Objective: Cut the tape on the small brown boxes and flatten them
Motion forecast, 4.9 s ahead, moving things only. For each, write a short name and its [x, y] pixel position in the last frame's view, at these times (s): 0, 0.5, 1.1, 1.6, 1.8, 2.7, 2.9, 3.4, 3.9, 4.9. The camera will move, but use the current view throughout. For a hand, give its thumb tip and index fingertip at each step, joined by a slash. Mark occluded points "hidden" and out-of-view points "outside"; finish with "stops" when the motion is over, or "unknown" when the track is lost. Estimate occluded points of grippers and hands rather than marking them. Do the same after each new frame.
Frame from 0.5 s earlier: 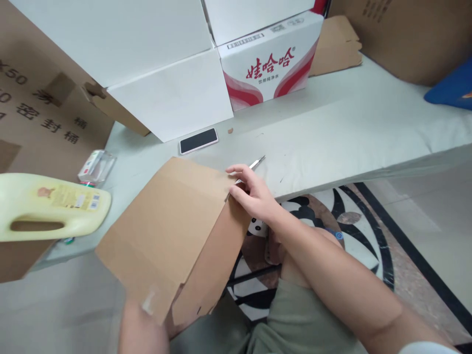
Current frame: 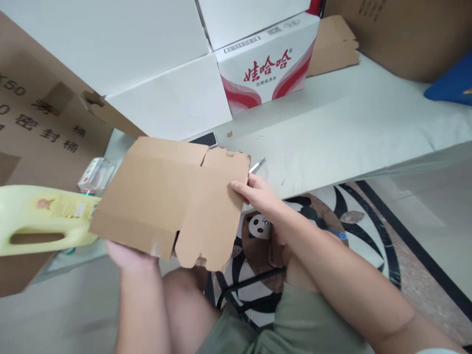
small brown cardboard box: [173, 202] [198, 180] [367, 119] [326, 63] stops
small brown cardboard box: [112, 116] [112, 116] [112, 116] [112, 116] [112, 116] [112, 116] [112, 116] [114, 117] [124, 171] [183, 188]
right hand: [229, 179]/[231, 182] [230, 180]/[238, 181] [350, 179]/[367, 180] [326, 131]/[329, 128] [308, 162]/[310, 152] [262, 160]/[264, 159] [183, 163]/[184, 161] [94, 127]/[97, 108] [114, 183]/[113, 179] [200, 216]/[186, 194]

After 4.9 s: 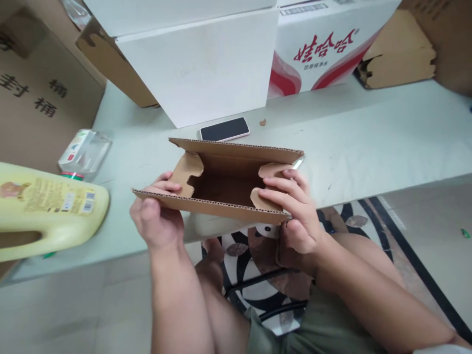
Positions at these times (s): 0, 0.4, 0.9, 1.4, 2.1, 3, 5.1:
small brown cardboard box: [221, 182] [233, 175] [237, 186] [236, 187] [234, 185] [217, 176] hidden
left hand: [146, 196]/[168, 203] [182, 195]/[144, 176] [186, 201]/[151, 169] [185, 196]/[162, 168] [187, 200]/[177, 177] [163, 191]/[162, 182] unknown
right hand: [284, 226]/[255, 193] [278, 194]/[302, 151] [277, 201]/[293, 169] [277, 203]/[287, 169] [281, 201]/[277, 174] [286, 183]/[287, 159] [280, 194]/[278, 186]

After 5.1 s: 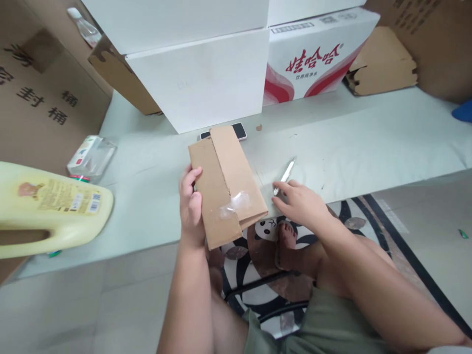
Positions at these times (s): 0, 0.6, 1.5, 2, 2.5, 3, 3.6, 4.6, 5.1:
small brown cardboard box: hidden [232, 176] [236, 172] [236, 172] [236, 173] [233, 172] [219, 166] [221, 171] [226, 199]
white utility knife: [285, 175] [281, 173] [294, 230] [295, 236] [317, 213] [335, 196] [280, 168] [279, 176] [279, 176]
right hand: [275, 194]/[273, 187] [289, 179]/[279, 176] [293, 246]/[278, 238] [292, 249]/[274, 241] unknown

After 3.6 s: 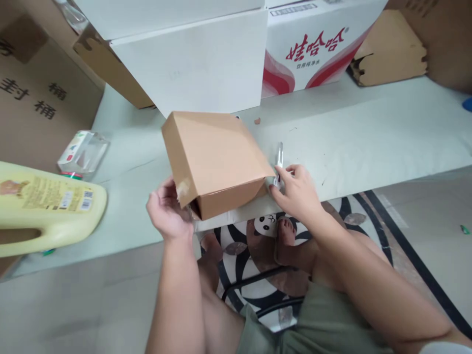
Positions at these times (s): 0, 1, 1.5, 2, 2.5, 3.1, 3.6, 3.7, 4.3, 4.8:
small brown cardboard box: [215, 162] [218, 168] [222, 196] [207, 184] [210, 181] outside [371, 50] stops
left hand: [149, 190]/[173, 180] [159, 187]/[161, 189] unknown
right hand: [272, 185]/[273, 168] [257, 187]/[260, 172] [299, 173]/[292, 182] [286, 169]/[286, 168] [278, 182]/[281, 189] outside [372, 144]/[374, 142] [369, 147]/[370, 143] [355, 155]/[350, 157] [141, 120]/[127, 115]

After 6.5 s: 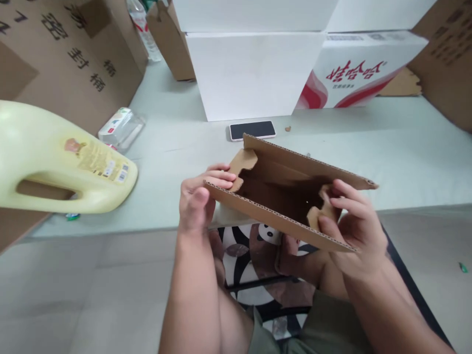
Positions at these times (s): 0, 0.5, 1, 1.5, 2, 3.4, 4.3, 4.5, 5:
small brown cardboard box: [284, 192] [276, 196] [279, 195] [278, 155] [292, 161] [267, 186] [268, 183] [268, 182] [272, 178]
white utility knife: [306, 173] [306, 173] [306, 173] [306, 173] [306, 173] [306, 173] [306, 173] [305, 174] [313, 195]
left hand: [205, 185]/[225, 190] [236, 183]/[219, 151] [225, 175]/[236, 171] [212, 163]/[219, 158] [249, 177]/[256, 177] [240, 177]/[257, 165] [244, 182]/[259, 170] [245, 182]/[258, 168] [247, 181]/[261, 166]
right hand: [322, 222]/[332, 199] [320, 216]/[323, 200] [341, 220]/[333, 191] [330, 218]/[343, 172] [321, 225]/[325, 185] [289, 224]/[278, 197] [308, 195]/[304, 180] [299, 200]/[298, 197] unknown

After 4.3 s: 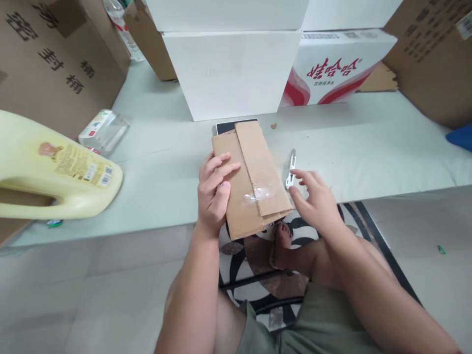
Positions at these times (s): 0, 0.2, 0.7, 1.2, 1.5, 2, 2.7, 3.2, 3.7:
small brown cardboard box: [251, 180] [250, 178] [254, 175] [260, 170] [260, 170] [262, 169] [252, 168] [244, 161] [249, 162]
white utility knife: [291, 170] [290, 169] [293, 188] [301, 230] [304, 232] [310, 229] [310, 183] [314, 175] [314, 175]
left hand: [225, 180]/[240, 168] [226, 179]/[239, 165] [228, 178]/[242, 163] [237, 178]/[247, 159] [238, 178]/[248, 160] [242, 176]/[252, 159] [231, 176]/[238, 159] [200, 167]/[209, 165] [208, 169]/[208, 164]
right hand: [291, 189]/[287, 176] [286, 195]/[285, 192] unknown

